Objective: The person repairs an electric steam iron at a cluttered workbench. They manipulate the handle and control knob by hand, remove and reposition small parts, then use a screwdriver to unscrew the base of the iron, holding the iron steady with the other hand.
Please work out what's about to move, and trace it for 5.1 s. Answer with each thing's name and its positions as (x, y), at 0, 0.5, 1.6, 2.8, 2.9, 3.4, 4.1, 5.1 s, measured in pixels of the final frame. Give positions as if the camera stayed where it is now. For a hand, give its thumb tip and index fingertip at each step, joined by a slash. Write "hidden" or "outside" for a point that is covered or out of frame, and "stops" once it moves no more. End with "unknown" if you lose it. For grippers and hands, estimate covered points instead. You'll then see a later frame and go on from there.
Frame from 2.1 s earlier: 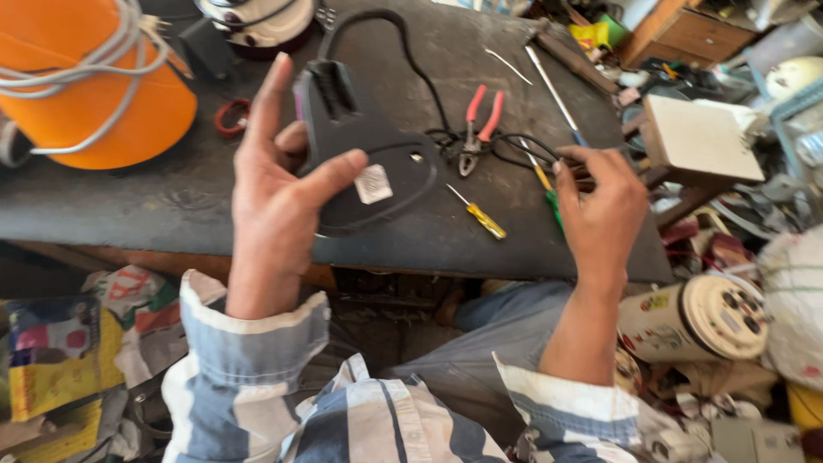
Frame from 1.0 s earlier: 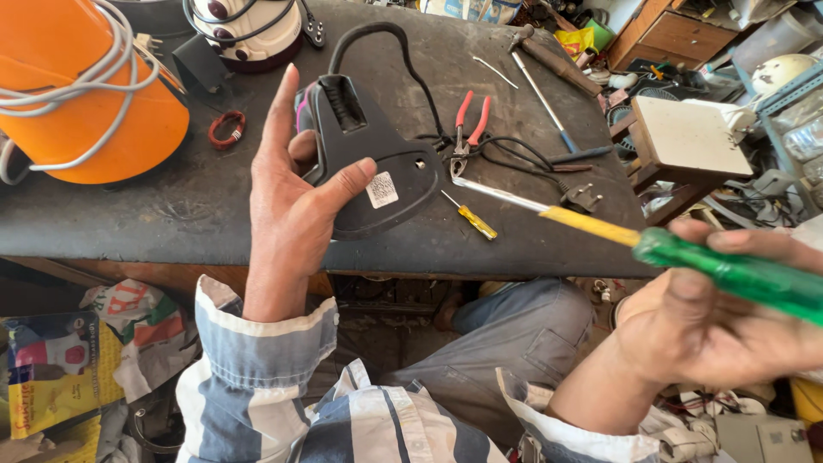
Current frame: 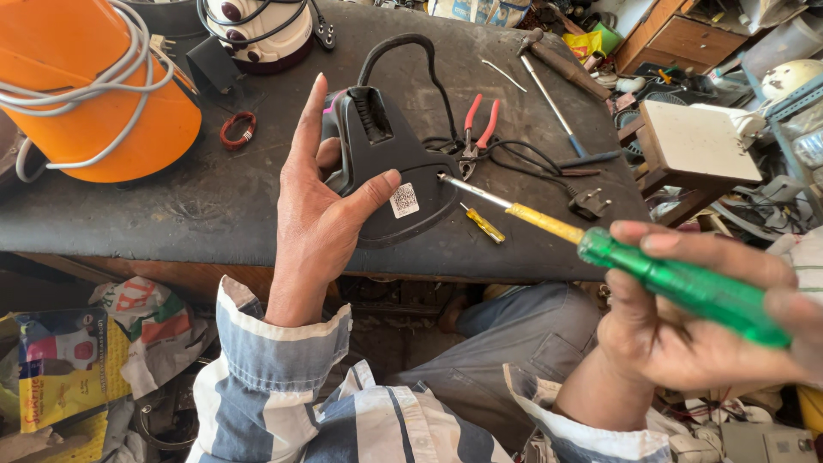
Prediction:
grey and black steam iron with pink trim: (385, 168) (387, 168) (395, 179) (386, 202) stops
long screwdriver with green handle and yellow sleeve: (586, 240) (591, 217) (611, 251) (502, 320) (506, 315) (505, 318) (501, 305) (500, 318)
left hand: (397, 179)/(320, 72) (402, 181)/(322, 73) (421, 202)/(343, 93) (417, 264)/(380, 186) stops
right hand: (616, 261)/(793, 276) (606, 253)/(709, 223) (633, 271)/(672, 248) (503, 341)/(510, 311) (509, 336)/(511, 308) (514, 325)/(508, 305) (506, 335)/(512, 306) (509, 327)/(503, 307)

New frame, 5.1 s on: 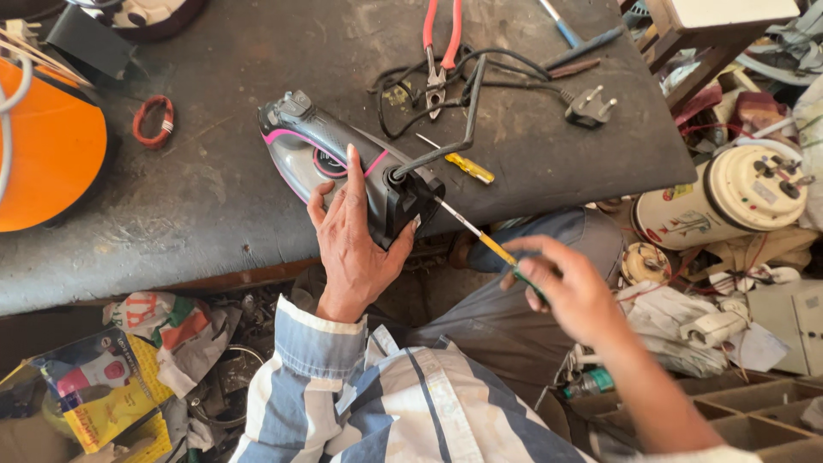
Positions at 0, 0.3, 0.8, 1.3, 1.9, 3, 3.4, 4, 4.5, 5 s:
left hand: (408, 226)/(345, 151) (410, 227)/(347, 154) (411, 226)/(347, 153) (410, 226)/(347, 152) (410, 227)/(346, 154) (410, 227)/(349, 152) (410, 225)/(346, 153) (410, 225)/(347, 152) (411, 224)/(350, 151) (421, 222)/(361, 148)
right hand: (517, 267)/(508, 246) (521, 268)/(524, 240) (523, 267)/(519, 238) (522, 259)/(507, 239) (514, 275)/(516, 243) (513, 267)/(502, 237) (505, 276)/(501, 241) (512, 270)/(501, 238) (513, 266)/(500, 240) (523, 262)/(510, 232)

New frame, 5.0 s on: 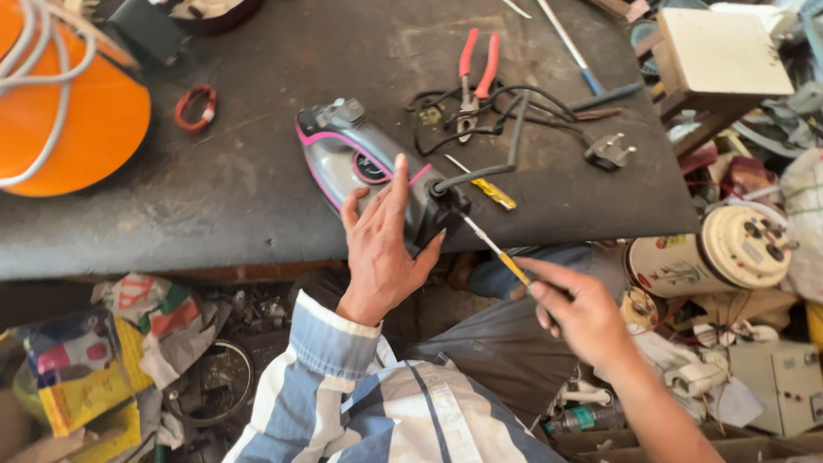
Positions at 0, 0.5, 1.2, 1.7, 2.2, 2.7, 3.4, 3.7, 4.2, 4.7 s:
grey and black steam iron with pink trim: (383, 174) (387, 169) (388, 169) (387, 170) (383, 177) (388, 190) (388, 185) (391, 185) (409, 187) (409, 184)
long screwdriver with green handle and yellow sleeve: (522, 277) (532, 276) (537, 274) (537, 275) (523, 274) (522, 274) (525, 272) (522, 268) (520, 259) (518, 257)
left hand: (436, 238)/(393, 160) (447, 237)/(410, 156) (450, 235)/(414, 155) (449, 237)/(413, 156) (417, 210)/(352, 135) (356, 112)/(349, 78) (358, 108)/(351, 70) (362, 107)/(352, 69) (376, 111)/(370, 76) (382, 113)/(375, 76)
right hand: (529, 289)/(519, 259) (537, 286)/(532, 253) (546, 281)/(524, 254) (544, 271)/(524, 255) (528, 295)/(532, 270) (537, 301)/(528, 281) (535, 281)/(518, 254) (526, 289)/(523, 254) (517, 258)/(511, 227) (518, 262)/(512, 237)

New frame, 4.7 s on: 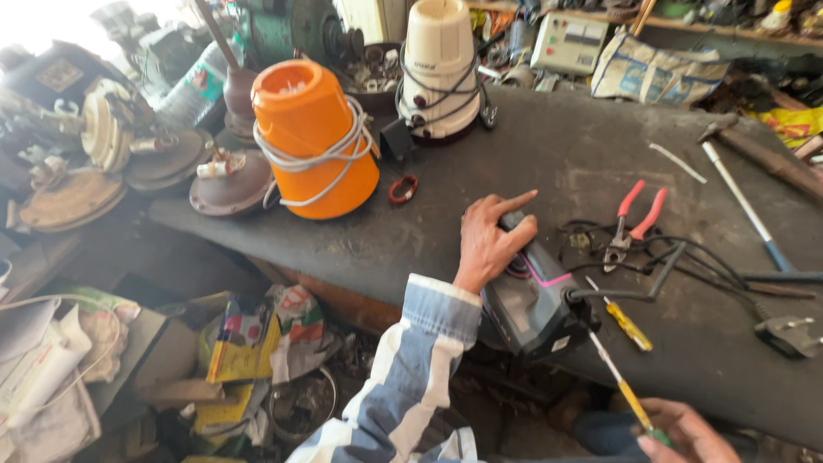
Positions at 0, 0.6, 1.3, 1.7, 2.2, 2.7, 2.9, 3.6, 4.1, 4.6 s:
grey and black steam iron with pink trim: (538, 291) (538, 292) (514, 286) (509, 283) (509, 284) (508, 282) (508, 281) (507, 280) (503, 279) (509, 272)
long screwdriver with green handle and yellow sleeve: (644, 421) (649, 427) (627, 419) (627, 417) (622, 421) (626, 417) (631, 425) (635, 423) (626, 419) outside
left hand: (531, 224)/(534, 196) (530, 224)/(533, 197) (508, 215)/(515, 186) (506, 213)/(512, 187) (505, 215)/(512, 188) (505, 214)/(511, 190) (505, 213)/(513, 188) (503, 213)/(511, 189) (500, 210)/(508, 186) (503, 197)/(514, 174)
right hand: (643, 426)/(641, 394) (645, 430)/(640, 391) (618, 444)/(622, 398) (637, 419)/(613, 384) (622, 448)/(617, 400) (623, 444)/(621, 404) (643, 429)/(616, 393) (634, 434)/(622, 394) (627, 422)/(606, 385) outside/(643, 428)

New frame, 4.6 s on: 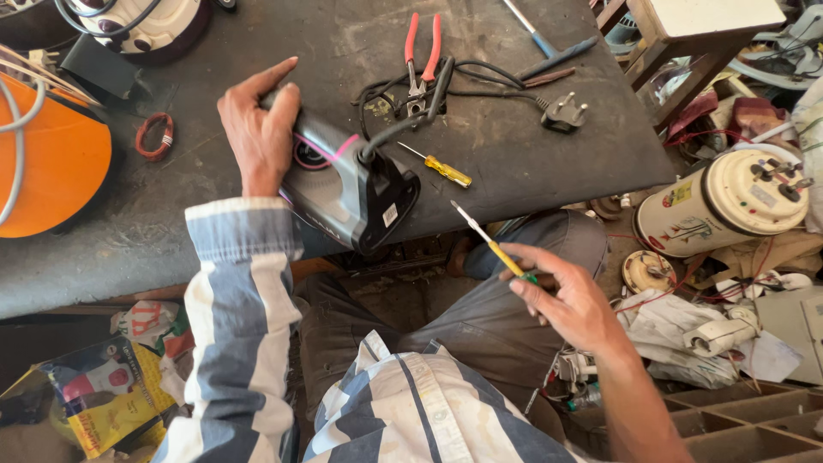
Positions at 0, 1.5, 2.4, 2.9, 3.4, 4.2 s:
grey and black steam iron with pink trim: (342, 172) (303, 105) (341, 119) (353, 149) (352, 175) (354, 178)
long screwdriver with green handle and yellow sleeve: (518, 271) (526, 241) (473, 217) (481, 253) (478, 285) (470, 287)
left hand: (290, 93)/(289, 59) (260, 2)/(281, 17) (309, 23)/(302, 32) (304, 64)/(301, 51) (297, 98)/(292, 70) (297, 102)/(295, 70)
right hand: (512, 284)/(502, 246) (543, 269)/(553, 238) (494, 243)/(499, 217) (502, 279)/(501, 250) (492, 302)/(484, 274) (488, 312)/(457, 284)

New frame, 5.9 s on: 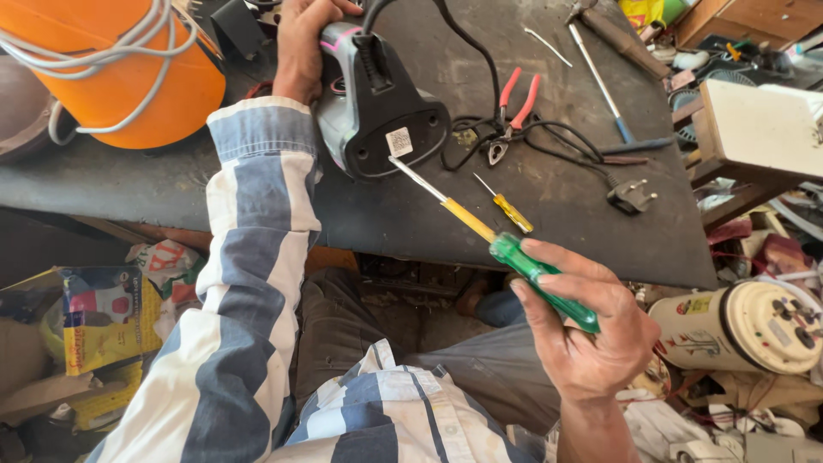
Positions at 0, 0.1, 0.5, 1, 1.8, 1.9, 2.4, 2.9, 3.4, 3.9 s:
grey and black steam iron with pink trim: hidden (378, 105) (380, 103) (393, 108) (407, 163) stops
long screwdriver with green handle and yellow sleeve: (492, 238) (482, 232) (457, 214) (460, 227) (498, 282) (496, 287) (489, 297) (487, 295) (484, 298) (489, 289)
right hand: (516, 282)/(554, 276) (505, 276)/(538, 265) (476, 256)/(508, 247) (489, 286)/(480, 272) (514, 310)/(525, 288) (509, 316)/(521, 289) (511, 325)/(504, 307) (498, 319)/(496, 292) (491, 327)/(493, 295) (501, 319)/(492, 285)

